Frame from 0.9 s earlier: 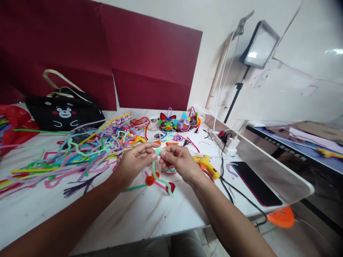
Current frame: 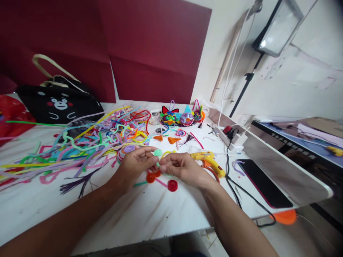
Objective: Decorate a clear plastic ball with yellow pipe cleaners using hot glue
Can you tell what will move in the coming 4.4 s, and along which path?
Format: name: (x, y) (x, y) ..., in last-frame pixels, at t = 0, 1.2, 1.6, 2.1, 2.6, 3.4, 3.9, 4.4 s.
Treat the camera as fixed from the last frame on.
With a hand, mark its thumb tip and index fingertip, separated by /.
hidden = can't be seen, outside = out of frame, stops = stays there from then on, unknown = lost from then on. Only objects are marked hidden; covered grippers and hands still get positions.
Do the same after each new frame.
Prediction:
mint green pipe cleaner with a coiled end: (158, 153) (150, 142) (149, 142) (160, 157) (162, 156) (165, 153) stops
left hand: (161, 159)/(158, 151) (153, 150)/(149, 147) (151, 147)/(149, 151) (158, 158)/(155, 163) (158, 157)/(158, 161) (158, 152)/(161, 155) (157, 151)/(162, 154) (157, 152)/(161, 156)
right hand: (157, 170)/(161, 169) (166, 158)/(167, 167) (163, 161)/(163, 165) (169, 153)/(167, 153) (170, 169)/(170, 144) (167, 169)/(169, 139) (164, 167)/(170, 137) (163, 166)/(168, 137)

